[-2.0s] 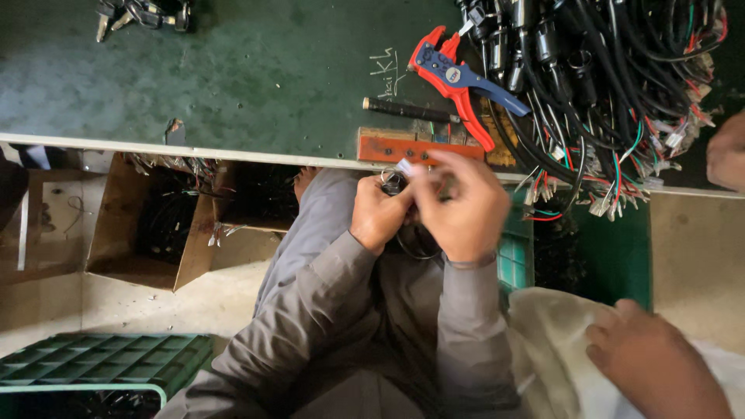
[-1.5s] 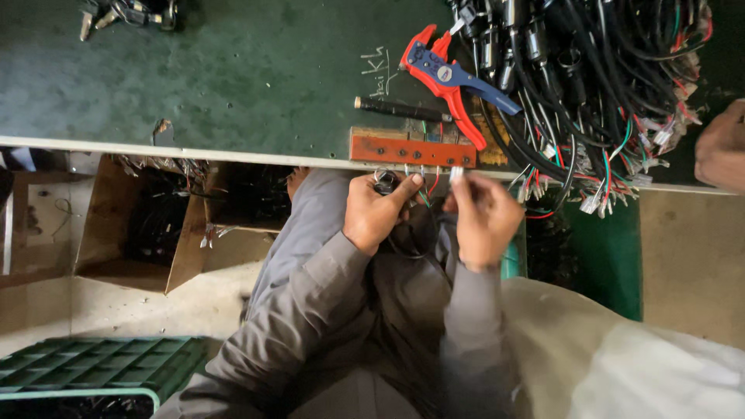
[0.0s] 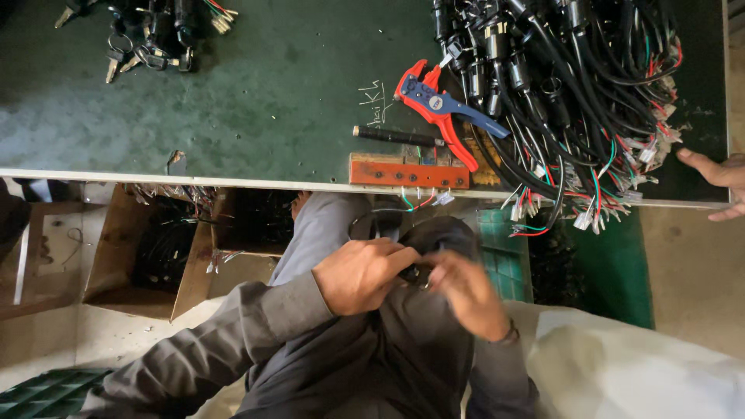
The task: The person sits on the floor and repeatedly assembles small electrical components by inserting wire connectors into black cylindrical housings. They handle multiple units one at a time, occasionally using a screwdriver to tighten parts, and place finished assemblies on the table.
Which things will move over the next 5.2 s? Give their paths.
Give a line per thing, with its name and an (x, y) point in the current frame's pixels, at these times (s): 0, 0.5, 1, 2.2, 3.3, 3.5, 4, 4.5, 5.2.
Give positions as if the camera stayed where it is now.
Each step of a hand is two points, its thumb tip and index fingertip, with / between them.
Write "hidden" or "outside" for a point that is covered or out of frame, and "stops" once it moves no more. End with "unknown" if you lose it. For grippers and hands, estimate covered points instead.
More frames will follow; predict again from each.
black ignition switch with cable: (406, 271) (411, 276) (409, 280) (408, 280) (405, 255) (406, 258) (423, 273) (432, 274) (634, 32)
keys on a ring: (424, 278) (428, 281) (428, 286) (429, 286) (504, 285) (484, 281) (461, 289) (468, 277) hidden
left hand: (398, 285)/(412, 260) (404, 294)/(422, 263) (402, 297)/(418, 272) (399, 295)/(422, 269) (407, 275)/(426, 244) (410, 278)/(430, 244) (403, 290)/(436, 258) (430, 295)/(444, 260) (320, 150)/(324, 145)
right hand: (436, 271)/(423, 261) (443, 195)/(444, 194) (446, 199)/(459, 197) (420, 301)/(421, 299) (479, 271)/(485, 263) (461, 261)/(471, 255) (432, 272)/(436, 302) (511, 259)/(462, 258) (621, 54)/(633, 30)

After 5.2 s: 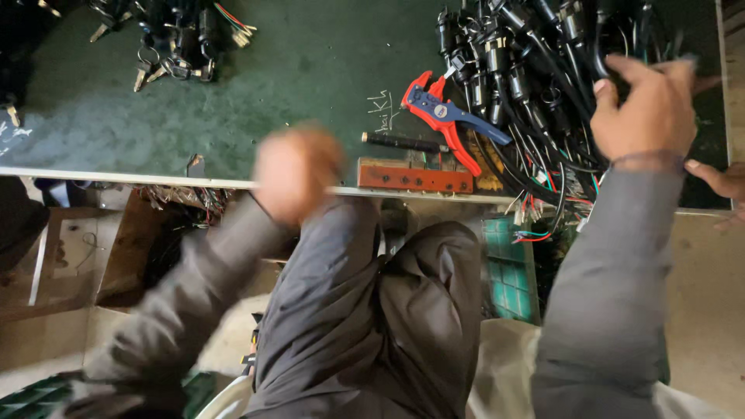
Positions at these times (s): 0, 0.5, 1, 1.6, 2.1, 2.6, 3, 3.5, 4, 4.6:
black ignition switch with cable: hidden (160, 16) (359, 325) (383, 257) (388, 266) (382, 265) (383, 266) (377, 248) (373, 221) (382, 225)
left hand: (327, 171)/(331, 167) (191, 14)/(183, 18) (382, 355)/(365, 311) (419, 258)/(410, 251) (425, 274)/(434, 259) (413, 260)/(415, 259) (412, 271)/(416, 259) (406, 243)/(407, 242) (400, 213)/(401, 218) (407, 216)/(411, 223)
right hand: (607, 83)/(616, 62) (378, 292)/(371, 287) (503, 274)/(476, 271) (435, 272)/(431, 265) (435, 275)/(458, 268) (441, 274)/(447, 260) (422, 307)/(420, 282) (418, 242)/(418, 249) (416, 207)/(420, 208) (436, 217)/(444, 213)

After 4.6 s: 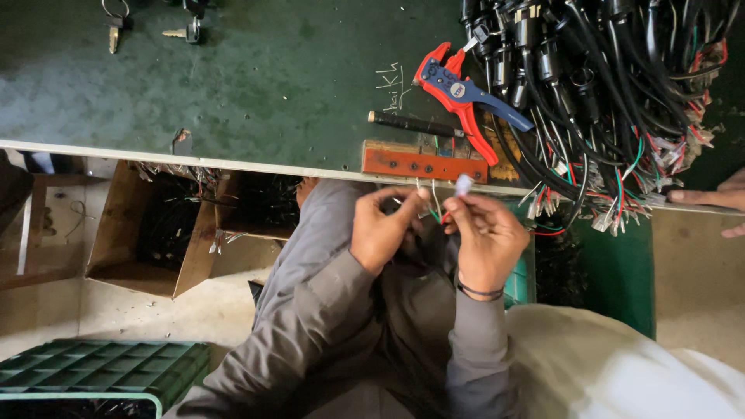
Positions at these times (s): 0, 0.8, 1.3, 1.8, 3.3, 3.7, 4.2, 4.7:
black ignition switch with cable: (392, 206) (393, 207) (394, 206) (396, 203) (419, 275) (416, 271) (405, 256) (418, 265)
keys on a ring: hidden hidden hidden hidden (437, 275) (436, 277) (510, 294) (471, 282)
left hand: (420, 197)/(424, 205) (426, 200)/(425, 212) (427, 199)/(424, 212) (427, 199)/(424, 213) (411, 290)/(425, 268) (410, 291)/(418, 269) (410, 272)/(430, 245) (420, 281)/(438, 252)
right hand: (453, 201)/(461, 196) (446, 201)/(452, 201) (446, 188)/(454, 188) (457, 192)/(462, 192) (432, 287)/(434, 277) (431, 286)/(441, 260) (547, 304)/(535, 290) (461, 272)/(469, 273)

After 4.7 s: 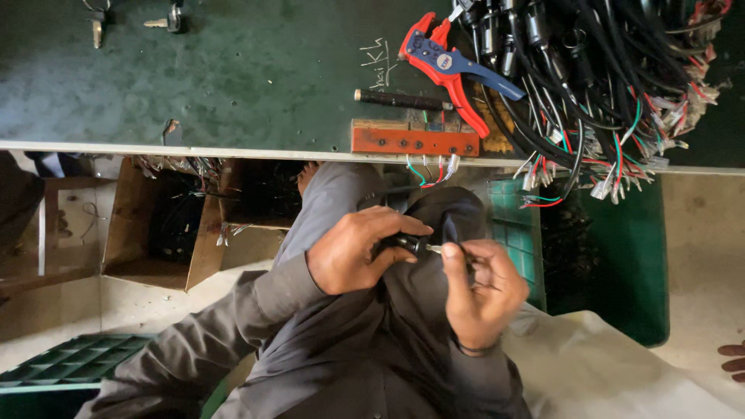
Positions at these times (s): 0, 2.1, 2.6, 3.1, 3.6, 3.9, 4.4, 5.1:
black ignition switch with cable: hidden hidden (400, 317) (385, 229) (386, 239) (380, 237) (378, 237) (376, 190)
left hand: (408, 260)/(424, 229) outside (383, 332)/(395, 283) (417, 237)/(421, 220) (426, 254)/(436, 245) (411, 241)/(413, 232) (413, 240)/(409, 234) (405, 181)/(404, 184)
right hand: (450, 249)/(459, 250) (413, 237)/(404, 234) (559, 236)/(526, 235) (422, 267)/(407, 268) (424, 271)/(412, 272) (423, 272)/(411, 276) (421, 267)/(428, 242) (427, 178)/(436, 192)

